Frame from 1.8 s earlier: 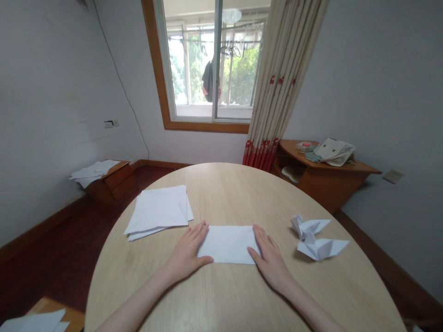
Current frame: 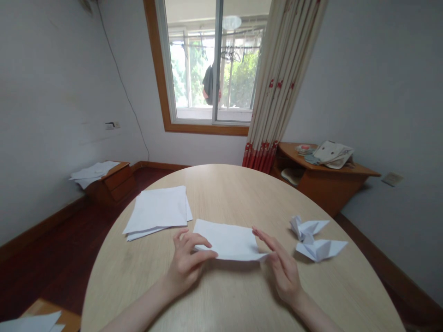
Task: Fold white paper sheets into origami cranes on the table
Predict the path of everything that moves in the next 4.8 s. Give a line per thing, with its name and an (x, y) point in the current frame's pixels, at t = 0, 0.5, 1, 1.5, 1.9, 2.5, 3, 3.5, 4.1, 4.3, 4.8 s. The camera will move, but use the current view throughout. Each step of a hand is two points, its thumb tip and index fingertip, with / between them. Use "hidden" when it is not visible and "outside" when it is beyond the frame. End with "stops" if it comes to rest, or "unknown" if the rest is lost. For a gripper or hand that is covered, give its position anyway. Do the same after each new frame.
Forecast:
creased white square paper sheet: (228, 245) (231, 254) (228, 257) (228, 257) (228, 257) (227, 250) (227, 244) (227, 246) (225, 250) stops
left hand: (199, 251)/(215, 255) (207, 258)/(215, 262) (209, 255)/(221, 248) (220, 308)/(226, 251) (218, 288)/(224, 263) (216, 261)/(220, 261) (208, 247)/(202, 262) (204, 241)/(201, 255) (204, 243)/(201, 249) (212, 256)/(205, 239) (215, 259)/(217, 235)
right hand: (271, 252)/(257, 231) (244, 270)/(228, 257) (236, 279)/(226, 250) (236, 277)/(225, 250) (236, 272)/(226, 250) (239, 271)/(226, 254) (239, 269)/(231, 262) (243, 260)/(244, 268) (243, 259)/(248, 258) (244, 258)/(247, 248) (243, 256)/(233, 243)

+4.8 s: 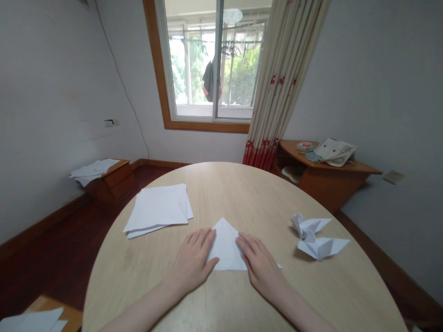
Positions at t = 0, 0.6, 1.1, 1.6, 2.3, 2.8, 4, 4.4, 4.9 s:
left hand: (216, 257)/(218, 233) (222, 265)/(223, 240) (219, 263)/(221, 240) (205, 262)/(209, 233) (193, 266)/(202, 231) (181, 264)/(186, 220) (220, 260)/(224, 239) (220, 259)/(226, 241) unknown
right hand: (244, 254)/(234, 241) (231, 265)/(228, 241) stops

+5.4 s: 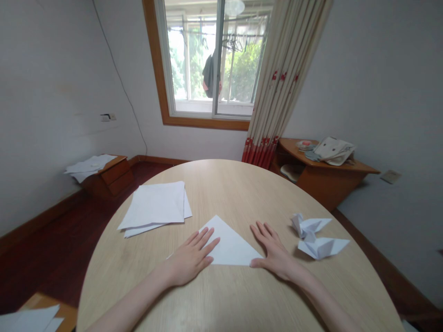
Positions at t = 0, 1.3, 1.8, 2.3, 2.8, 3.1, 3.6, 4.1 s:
creased white square paper sheet: (221, 246) (220, 244) (221, 241) (224, 240) (223, 245) (224, 249) (223, 264) (223, 263)
right hand: (249, 263)/(252, 227) (247, 251)/(241, 232) (240, 254)/(237, 230) (246, 250)/(242, 225) (252, 240)/(242, 237) (248, 254)/(237, 234) (248, 298)/(233, 239) (233, 284)/(228, 245)

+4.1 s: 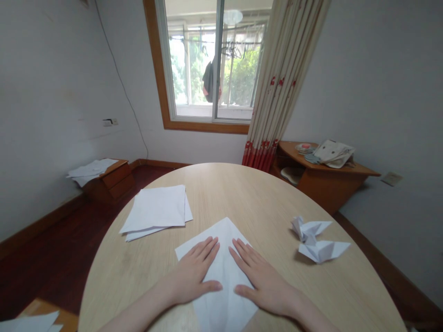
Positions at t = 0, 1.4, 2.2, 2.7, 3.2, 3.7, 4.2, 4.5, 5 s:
creased white square paper sheet: (224, 267) (226, 264) (228, 257) (228, 245) stops
left hand: (222, 289)/(222, 245) (209, 256)/(222, 253) (218, 298)/(225, 261) (210, 252)/(212, 239) (214, 252)/(215, 229) (223, 260)/(222, 239) (220, 262)/(222, 240) (215, 261)/(219, 240) (198, 261)/(205, 236)
right hand: (234, 288)/(229, 249) outside/(230, 260) (257, 272)/(233, 258) (249, 252)/(243, 240) (242, 254)/(235, 234) (233, 262)/(232, 240) (234, 263)/(229, 240) (237, 263)/(234, 238) (241, 257)/(236, 237)

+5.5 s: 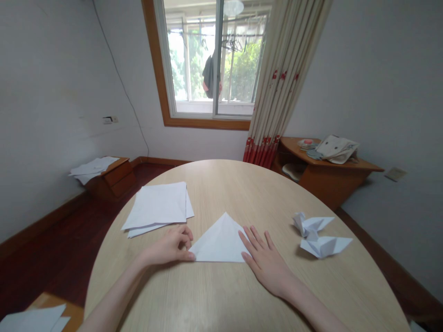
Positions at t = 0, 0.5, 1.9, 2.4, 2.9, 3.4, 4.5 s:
creased white square paper sheet: (226, 243) (226, 243) (227, 243) (227, 241) (232, 237) (237, 241) (234, 240)
left hand: (195, 258)/(186, 255) (193, 254)/(182, 256) (203, 250)/(204, 235) (204, 241)/(207, 235) (205, 236)/(208, 238) (202, 240)/(212, 243) (209, 258)/(220, 242)
right hand: (242, 253)/(237, 233) (242, 253)/(237, 233) (242, 252)/(241, 228) (242, 251)/(246, 222) (260, 240)/(259, 220) (253, 268)/(243, 262) (238, 275)/(226, 268)

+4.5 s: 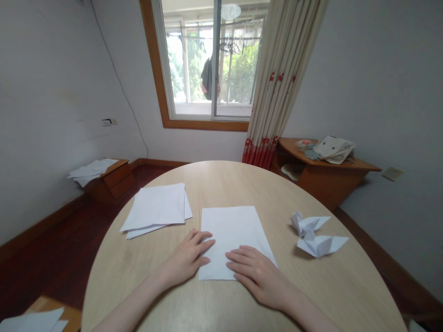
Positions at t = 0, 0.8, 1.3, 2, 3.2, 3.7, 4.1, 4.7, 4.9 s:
left hand: (207, 258)/(218, 242) (222, 279)/(222, 258) (216, 260)/(217, 259) (211, 247)/(208, 255) (224, 267)/(222, 276) (221, 271)/(218, 274) (215, 278)/(218, 273) (231, 298)/(239, 276) (234, 309)/(241, 274)
right hand: (236, 275)/(224, 268) (236, 278)/(223, 262) (241, 296)/(227, 259) (248, 248)/(246, 253) (243, 259)/(233, 255) (240, 261)/(235, 260) (239, 258)/(235, 261) (243, 256)/(238, 256) (248, 257)/(237, 255)

